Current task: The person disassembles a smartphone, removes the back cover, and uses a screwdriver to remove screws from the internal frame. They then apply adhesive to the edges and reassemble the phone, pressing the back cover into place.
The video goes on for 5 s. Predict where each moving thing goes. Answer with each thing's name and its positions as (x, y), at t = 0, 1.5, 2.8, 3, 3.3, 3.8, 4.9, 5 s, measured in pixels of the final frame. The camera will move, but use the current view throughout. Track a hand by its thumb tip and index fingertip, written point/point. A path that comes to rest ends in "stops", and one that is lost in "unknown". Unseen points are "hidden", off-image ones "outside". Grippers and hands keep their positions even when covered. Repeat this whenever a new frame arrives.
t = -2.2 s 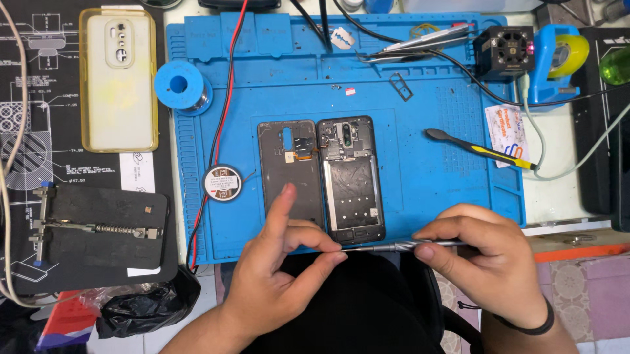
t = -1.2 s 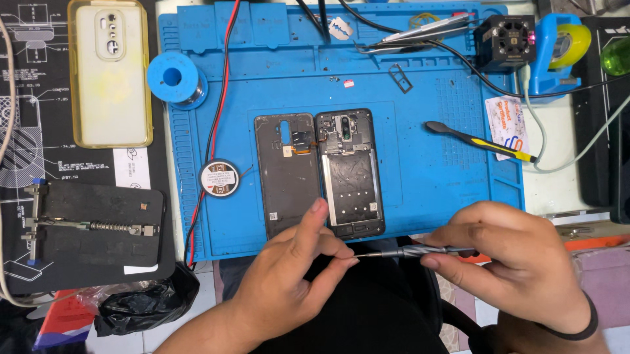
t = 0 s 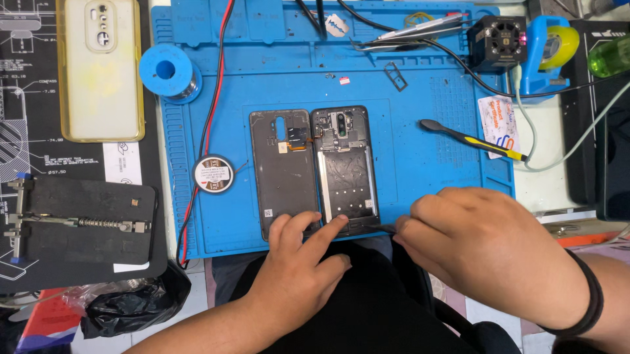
silver precision screwdriver: (390, 229) hidden (366, 204) (364, 212) (363, 220) (367, 237) (344, 223) (346, 222)
left hand: (343, 271)/(344, 263) (252, 237)/(262, 218) (294, 235)/(252, 179) (301, 237)/(260, 172) (301, 242)/(253, 171) (320, 259)/(288, 192) (327, 244)/(295, 175) (329, 243)/(297, 175)
right hand: (408, 251)/(411, 236) (410, 257)/(412, 239) (379, 213)/(382, 195) (375, 225)/(378, 206) (375, 231)/(376, 213) (377, 245)/(381, 227) (375, 263)/(333, 234) (374, 253)/(335, 226)

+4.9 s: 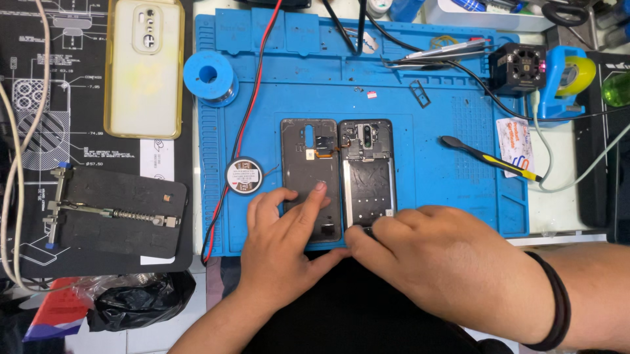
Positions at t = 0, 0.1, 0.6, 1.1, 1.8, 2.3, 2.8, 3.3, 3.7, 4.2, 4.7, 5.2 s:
silver precision screwdriver: (368, 231) (368, 231) (372, 231) hidden hidden (432, 111) (398, 95) (392, 160) (386, 176) (384, 220) (382, 262) (391, 278)
left hand: (346, 251)/(322, 182) (348, 250)/(324, 182) (347, 249)/(318, 180) (348, 249)/(310, 176) (342, 245)/(306, 179) (347, 250)/(304, 185) (310, 230)/(292, 206) (329, 177)/(290, 123) (313, 190)/(303, 145) (319, 246)/(291, 182) (333, 286)/(309, 232) (362, 306)/(339, 252)
right hand: (397, 272)/(357, 242) (394, 262)/(358, 234) (392, 272)/(355, 235) (381, 260)/(395, 253) (373, 257)/(386, 252) (424, 130)/(433, 116) (394, 104)/(402, 92) (405, 166)/(405, 156) (392, 185)/(394, 171) (398, 225)/(397, 212) (393, 268)/(392, 256) (408, 274)/(401, 262)

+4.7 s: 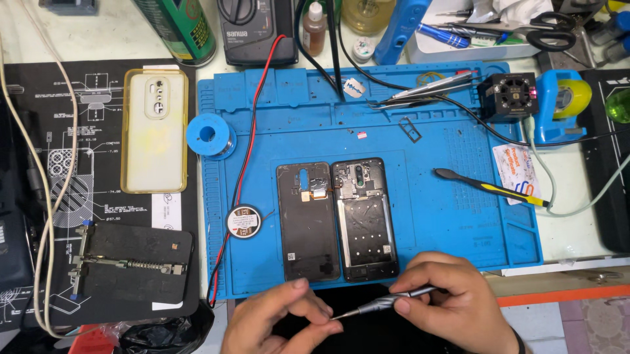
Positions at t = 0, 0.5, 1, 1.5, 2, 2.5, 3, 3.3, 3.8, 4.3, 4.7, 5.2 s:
silver precision screwdriver: (386, 302) (397, 318) (426, 162) (401, 156) (383, 151) (398, 153) (377, 162) (376, 163) (373, 165) (379, 165) (384, 164) (351, 212)
left hand: (335, 329)/(305, 277) outside/(331, 300) (401, 323)/(387, 243) (398, 329)/(386, 244) (402, 329)/(386, 245) (403, 330)/(387, 244) (405, 330)/(387, 245) (402, 329)/(387, 247) (402, 323)/(387, 245) (401, 323)/(388, 246) (396, 302)/(385, 256) (285, 264)/(243, 220)
right hand: (400, 306)/(398, 292) (416, 313)/(407, 300) (432, 171)/(442, 158) (402, 166)/(409, 152) (380, 163)/(382, 145) (402, 164)/(409, 147) (387, 161)/(400, 148) (379, 162)/(379, 138) (383, 164)/(402, 148) (384, 171)/(404, 155) (390, 176)/(400, 155) (356, 222)/(358, 203)

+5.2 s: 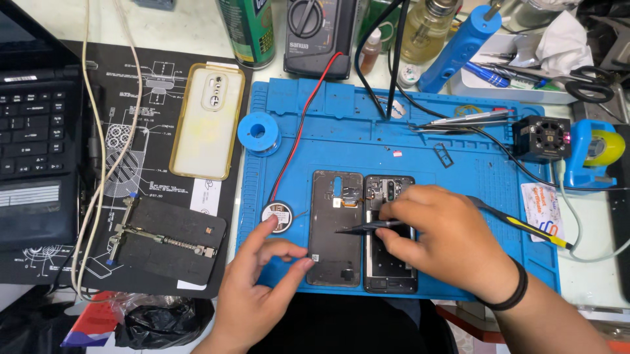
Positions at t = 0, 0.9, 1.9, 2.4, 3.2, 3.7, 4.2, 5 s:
silver precision screwdriver: (380, 225) (389, 281) (427, 293) (467, 277) (444, 295) (436, 292) (429, 290) (427, 293)
left hand: (306, 267)/(275, 217) (328, 287)/(275, 203) (368, 287)/(311, 215) (377, 295)/(357, 214) (396, 335)/(400, 284) (398, 336)/(412, 295) (396, 337)/(411, 300) (396, 346)/(412, 301)
right hand: (383, 236)/(388, 217) (396, 292)/(399, 277) (436, 311)/(440, 293) (483, 288)/(489, 269) (464, 322)/(475, 314) (468, 325)/(439, 286) (478, 330)/(454, 300) (471, 336)/(460, 307)

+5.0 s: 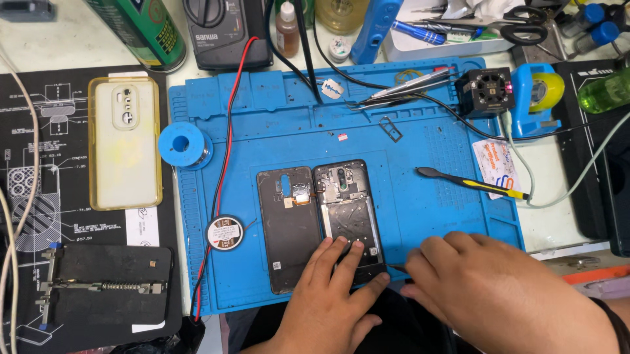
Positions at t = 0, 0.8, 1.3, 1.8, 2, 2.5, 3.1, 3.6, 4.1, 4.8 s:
silver precision screwdriver: (400, 268) (407, 253) (375, 131) (391, 206) (381, 228) (376, 229) (370, 266) (382, 285) (399, 281) (397, 280)
left hand: (378, 327)/(386, 280) (377, 323)/(375, 281) (302, 256)/(293, 248) (317, 249)/(277, 198) (321, 255)/(280, 199) (301, 244)/(277, 197) (307, 283)/(235, 221) (331, 303)/(273, 230) (335, 302)/(271, 233) (335, 305)/(267, 236)
right hand: (446, 302)/(433, 276) (434, 274)/(430, 253) (380, 138)/(386, 128) (406, 214)/(405, 199) (400, 237)/(398, 222) (388, 238)/(389, 224) (390, 270)/(385, 257) (400, 280)/(400, 278) (417, 284)/(417, 271) (417, 277)/(416, 268)

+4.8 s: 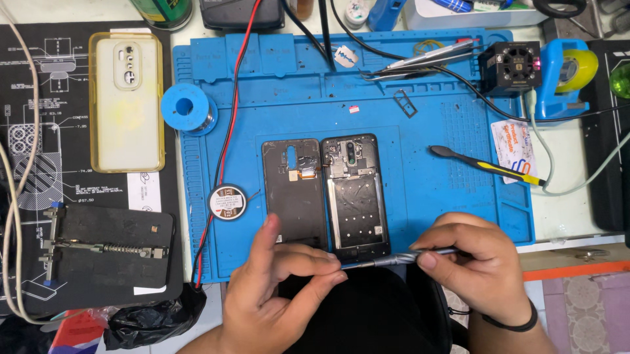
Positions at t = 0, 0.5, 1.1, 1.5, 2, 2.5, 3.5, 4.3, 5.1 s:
silver precision screwdriver: (400, 259) (393, 267) (386, 270) (402, 281) (410, 278) (409, 277) (386, 144) (376, 146) hidden
left hand: (335, 279)/(270, 206) (336, 294)/(261, 220) (325, 290)/(252, 229) (344, 309)/(296, 234) (346, 298)/(279, 224) (347, 300)/(298, 230) (376, 298)/(381, 249) (382, 302)/(391, 247) (383, 306)/(388, 254)
right hand: (420, 257)/(420, 249) (411, 267)/(407, 254) (406, 275)/(410, 255) (419, 278)/(418, 267) (428, 283)/(430, 265) (426, 282)/(428, 263) (396, 152)/(398, 138) (372, 150)/(381, 124) (370, 153)/(381, 131)

